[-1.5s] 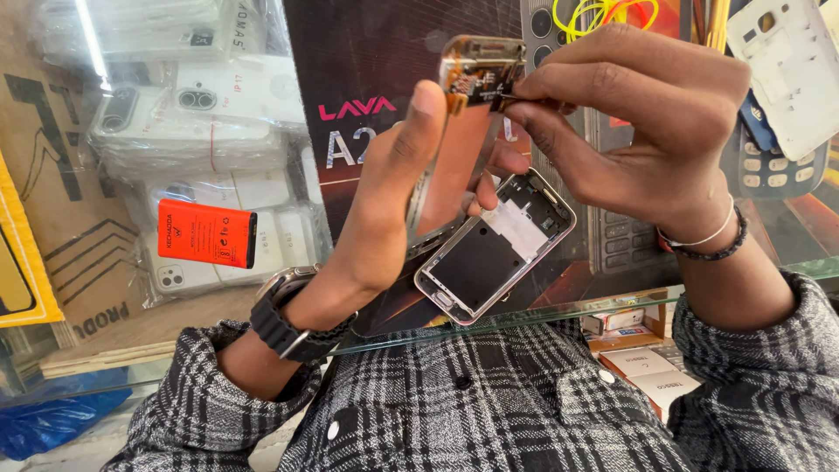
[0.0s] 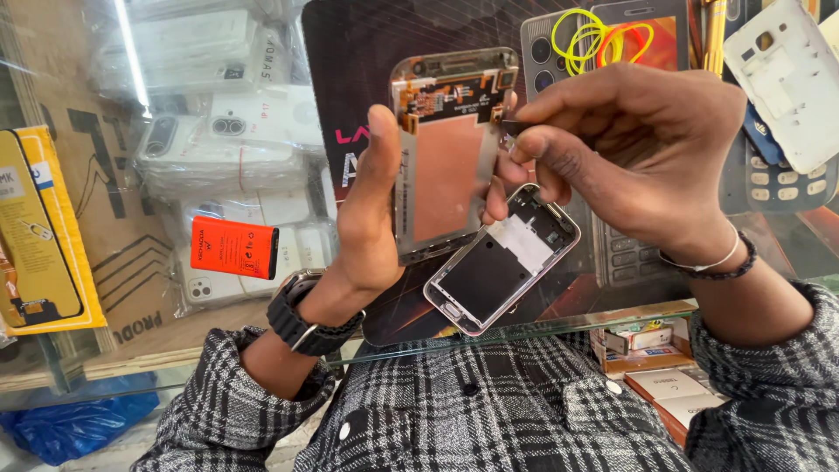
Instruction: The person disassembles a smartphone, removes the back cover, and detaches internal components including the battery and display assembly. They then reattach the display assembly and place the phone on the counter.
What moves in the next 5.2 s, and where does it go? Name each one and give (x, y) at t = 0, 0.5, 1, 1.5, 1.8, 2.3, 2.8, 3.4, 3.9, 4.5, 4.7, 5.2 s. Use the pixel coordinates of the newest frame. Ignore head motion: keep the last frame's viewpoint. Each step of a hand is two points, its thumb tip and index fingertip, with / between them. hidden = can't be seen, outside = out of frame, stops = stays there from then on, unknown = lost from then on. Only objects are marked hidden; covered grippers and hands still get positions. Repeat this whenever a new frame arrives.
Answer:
smartphone display assembly with copper backing: (448, 155) (453, 164) (450, 166) (456, 171) (464, 178) (460, 173) (464, 174) (465, 172) (464, 174) (467, 163) (460, 158) (459, 151)
left hand: (361, 114)/(497, 124) (367, 131)/(505, 146) (352, 123)/(507, 141) (356, 127)/(518, 168) (362, 131)/(526, 168) (360, 130)/(518, 181) (365, 128)/(516, 182) (363, 118)/(530, 179) (363, 113)/(522, 152) (371, 120)/(520, 136) (365, 119)/(511, 130) (370, 111)/(512, 130)
right hand: (538, 127)/(532, 106) (536, 136)/(530, 121) (538, 136)/(536, 120) (547, 144)/(546, 123) (567, 135)/(566, 118) (550, 144)/(549, 134) (562, 148)/(561, 134) (559, 141)/(557, 127) (580, 125)/(577, 115) (546, 107)/(534, 95) (567, 88)/(565, 66) (580, 91)/(581, 72)

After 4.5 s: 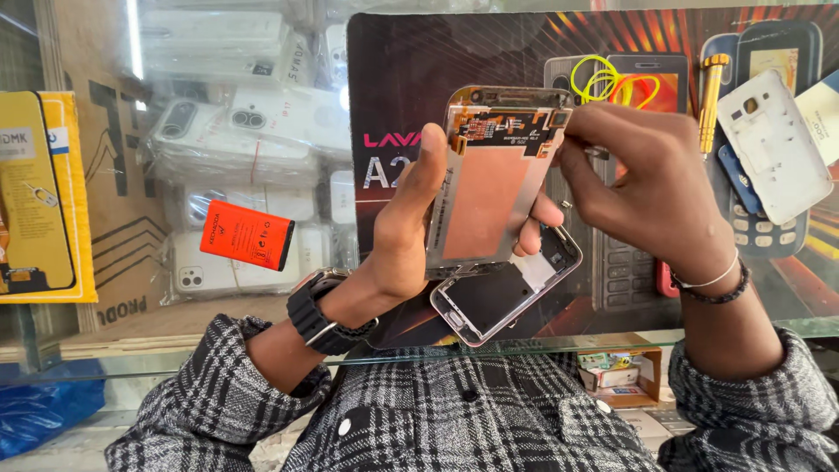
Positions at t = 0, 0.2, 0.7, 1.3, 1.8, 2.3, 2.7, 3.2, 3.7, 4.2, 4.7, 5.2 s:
left hand: (415, 131)/(540, 163) (410, 129)/(532, 157) (414, 123)/(532, 157) (422, 123)/(526, 148) (422, 128)/(531, 157) (424, 119)/(531, 154) (426, 122)/(532, 165) (427, 116)/(545, 169) (439, 110)/(552, 151) (449, 112)/(551, 169) (457, 112)/(552, 168) (465, 117)/(552, 177)
right hand: (562, 141)/(553, 129) (586, 126)/(588, 106) (600, 129)/(603, 113) (601, 123)/(601, 116) (601, 122)/(601, 118) (600, 122)/(601, 120) (599, 128)/(600, 113) (603, 127)/(604, 113) (609, 131)/(606, 119) (603, 126)/(598, 117) (598, 137)/(602, 124) (588, 134)/(599, 120)

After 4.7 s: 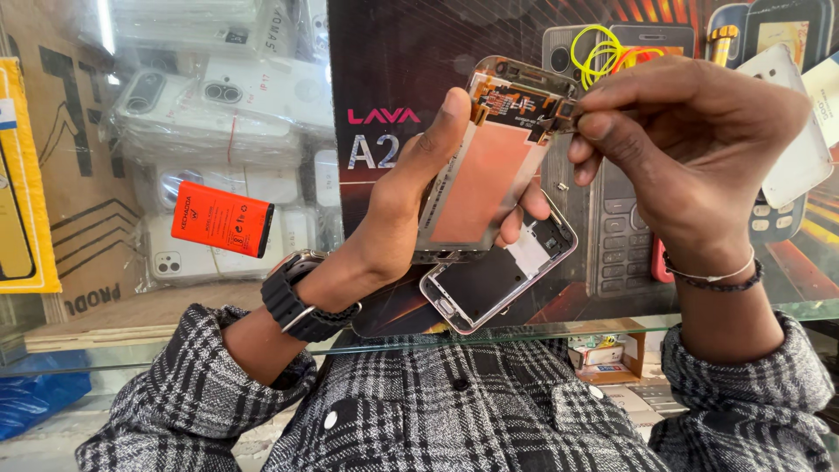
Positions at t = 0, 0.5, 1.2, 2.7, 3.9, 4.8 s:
smartphone display assembly with copper backing: (493, 163) (490, 164) (484, 150) (513, 202) (491, 187) (488, 156)
left hand: (446, 83)/(547, 147) (455, 88)/(547, 156) (425, 73)/(538, 136) (463, 138)/(557, 195) (438, 103)/(558, 164) (437, 87)/(539, 134)
right hand: (597, 114)/(601, 100) (586, 110)/(598, 95) (589, 120)/(586, 104) (635, 101)/(622, 120) (646, 55)/(619, 87) (632, 386)/(650, 341)

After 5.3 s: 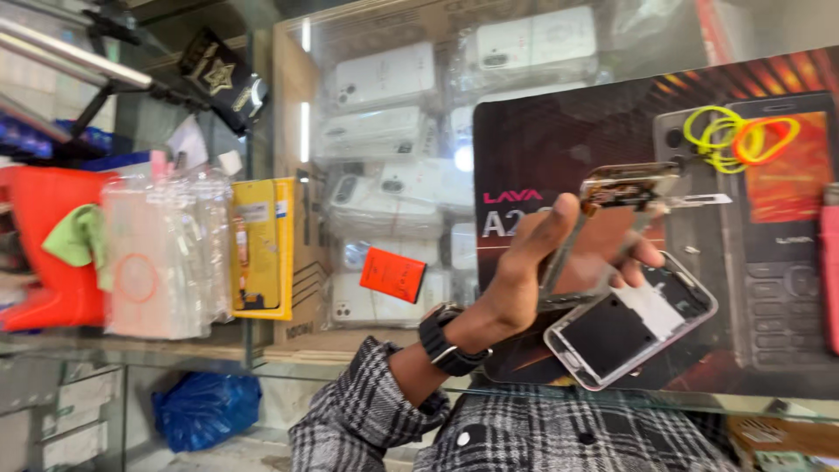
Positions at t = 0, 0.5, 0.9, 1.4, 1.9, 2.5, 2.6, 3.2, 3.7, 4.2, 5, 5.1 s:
smartphone display assembly with copper backing: (603, 233) (610, 216) (646, 180) (665, 173) (625, 183) (624, 204) (628, 208) (614, 249) (588, 222) (607, 229) (614, 227) (613, 226)
left hand: (556, 199)/(639, 221) (644, 280)/(581, 165) (645, 271)/(577, 160) (641, 270)/(583, 169) (640, 265)/(579, 153) (625, 270)/(604, 162) (627, 276)/(608, 169) (581, 231)/(641, 241) (536, 177)/(638, 202) (555, 192)/(644, 199) (558, 190)/(645, 184) (555, 191)/(639, 184)
right hand: (703, 399)/(702, 339) (679, 218)/(654, 202) (740, 149)/(721, 161) (761, 129)/(746, 139) (673, 156)/(668, 164) (651, 189)/(666, 152) (658, 185)/(677, 156) (640, 238)/(654, 216) (722, 144)/(724, 141) (747, 165)/(690, 164) (714, 191)/(681, 168) (704, 191)/(690, 161)

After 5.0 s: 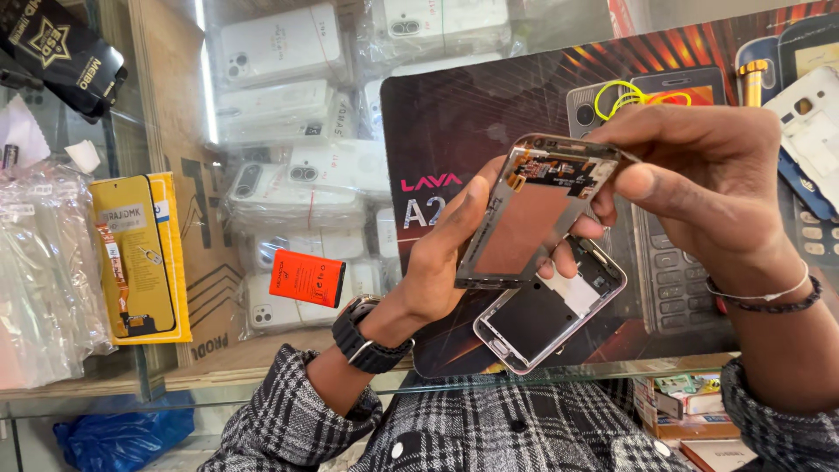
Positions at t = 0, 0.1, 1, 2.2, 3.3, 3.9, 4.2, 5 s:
left hand: (473, 177)/(558, 165) (470, 177)/(553, 165) (461, 167)/(557, 172) (466, 164)/(571, 186) (468, 167)/(567, 187) (471, 166)/(571, 180) (477, 169)/(577, 187) (479, 171)/(578, 192)
right hand: (622, 173)/(592, 148) (613, 172)/(599, 140) (601, 159)/(607, 127) (609, 161)/(619, 136) (601, 164)/(620, 139) (602, 160)/(616, 137) (626, 161)/(629, 147) (620, 173)/(638, 121)

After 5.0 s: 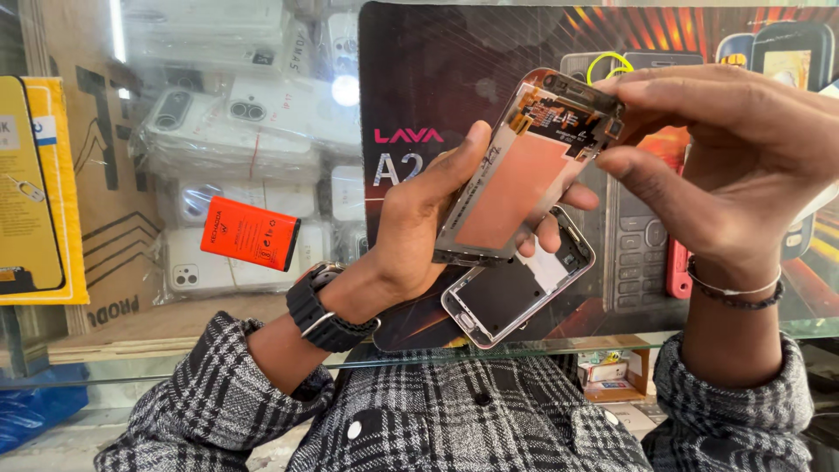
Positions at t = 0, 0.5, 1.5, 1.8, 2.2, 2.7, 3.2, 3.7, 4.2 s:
left hand: (468, 124)/(564, 161) (479, 127)/(574, 179) (467, 123)/(567, 163) (464, 121)/(565, 156) (458, 120)/(559, 160) (460, 124)/(558, 157) (461, 123)/(558, 160) (459, 124)/(558, 158) (462, 127)/(561, 164)
right hand: (611, 144)/(639, 90) (607, 160)/(648, 110) (598, 142)/(634, 94) (617, 131)/(633, 101) (585, 138)/(615, 87) (601, 134)/(630, 101) (617, 133)/(626, 102) (609, 133)/(617, 103) (605, 157)/(633, 110)

